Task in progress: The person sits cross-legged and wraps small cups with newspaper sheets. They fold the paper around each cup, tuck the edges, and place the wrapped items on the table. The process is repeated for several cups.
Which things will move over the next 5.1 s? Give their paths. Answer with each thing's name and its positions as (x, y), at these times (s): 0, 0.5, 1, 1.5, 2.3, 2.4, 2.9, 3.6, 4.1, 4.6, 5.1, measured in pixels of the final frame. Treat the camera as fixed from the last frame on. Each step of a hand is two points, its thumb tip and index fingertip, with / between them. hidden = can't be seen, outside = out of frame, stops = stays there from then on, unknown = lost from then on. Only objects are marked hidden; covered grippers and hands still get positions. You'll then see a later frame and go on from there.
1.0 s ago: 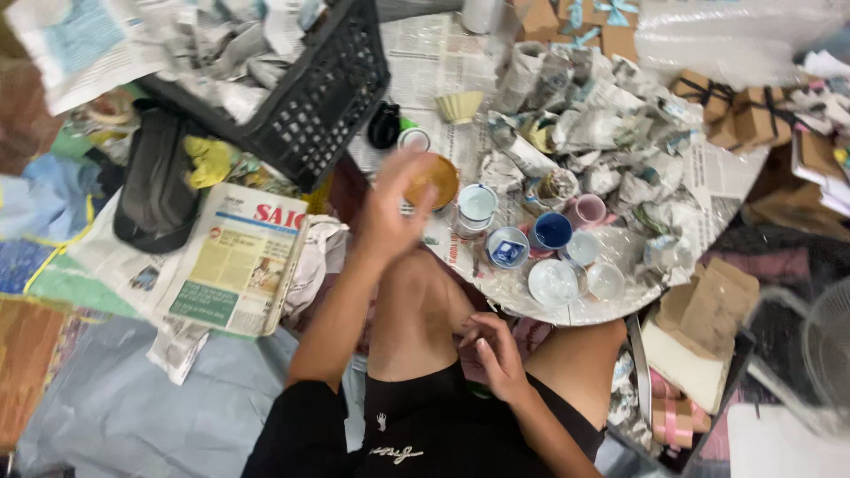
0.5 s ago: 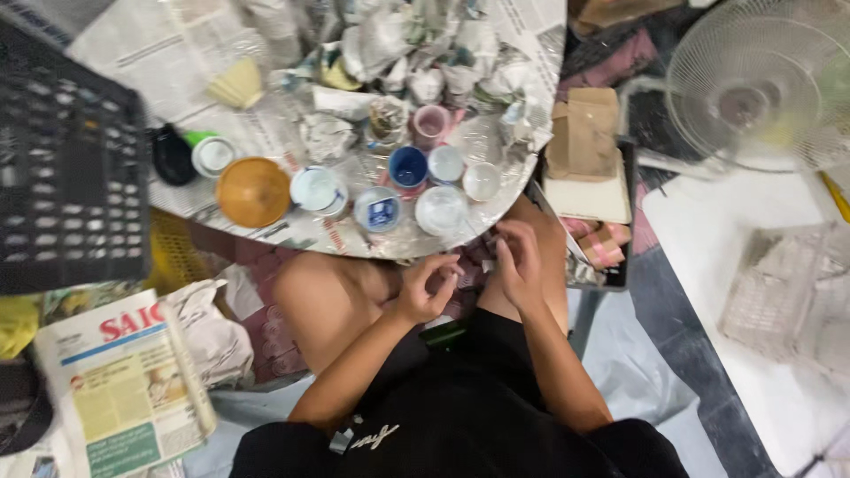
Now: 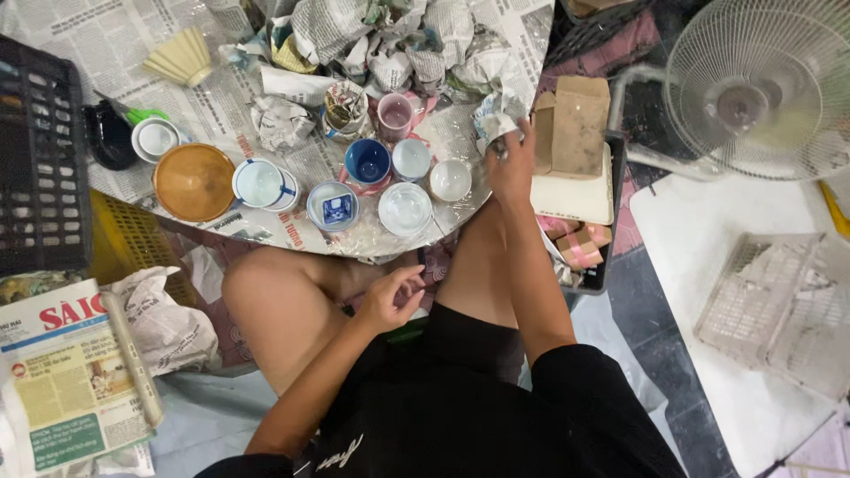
small white cup with teal inside: hidden hidden hidden hidden hidden hidden (394, 309) (401, 320) (422, 314) (480, 239) (475, 120)
crumpled newspaper sheet with blue headline: (498, 121) (505, 121) (400, 298) (396, 321) (394, 323) (394, 322) (400, 309) (400, 318) (371, 291) (383, 290) (396, 308)
left hand: (419, 293)/(419, 264) (410, 312)/(402, 284) (359, 301)/(388, 278) (377, 296)/(388, 277) (365, 295)/(395, 283) (358, 293)/(395, 282) (366, 276)/(399, 267) (376, 286)/(400, 288) (358, 286)/(363, 277) (369, 277)/(383, 282) (389, 289)/(401, 301)
right hand: (492, 151)/(503, 122) (502, 143)/(505, 129) (414, 304)/(421, 298) (404, 340)/(391, 319) (410, 317)/(410, 303) (415, 312)/(415, 298) (431, 286)/(428, 277) (404, 311)/(414, 290) (432, 291)/(425, 269) (484, 222)/(483, 207) (489, 105)/(490, 109)

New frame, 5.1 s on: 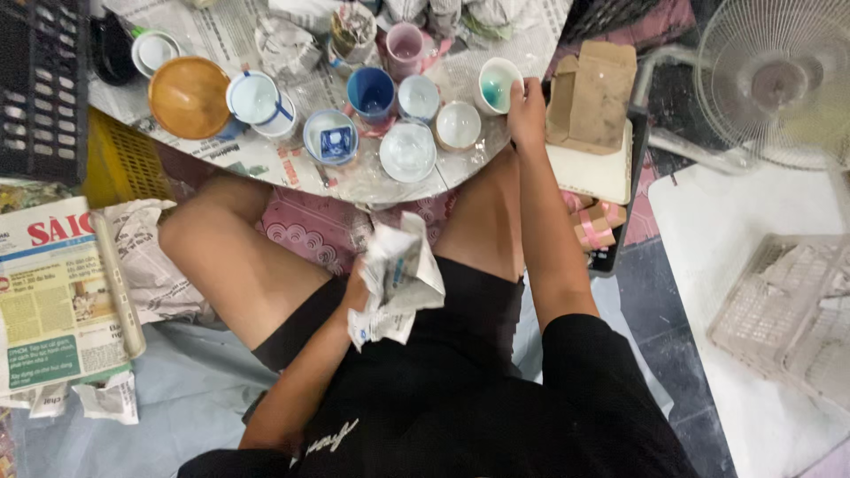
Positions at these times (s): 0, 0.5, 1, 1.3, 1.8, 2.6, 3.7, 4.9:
small white cup with teal inside: (499, 86) (466, 90) stops
crumpled newspaper sheet with blue headline: (396, 279) (389, 275) (375, 260) (375, 270) (360, 238) (374, 255) (378, 257) (386, 253)
left hand: (390, 259)/(402, 274) (378, 258)/(390, 276) (362, 236)/(374, 244) (358, 239)/(374, 235) (354, 264)/(349, 248) (343, 255)/(340, 242) (327, 244)/(333, 244) (353, 249)/(349, 242)
right hand: (515, 78)/(515, 83) (508, 78)/(518, 73) (386, 255)/(403, 210) (395, 254)/(404, 221) (419, 245)/(432, 225) (411, 235)/(408, 228) (420, 226)/(419, 224) (410, 229)/(427, 196)

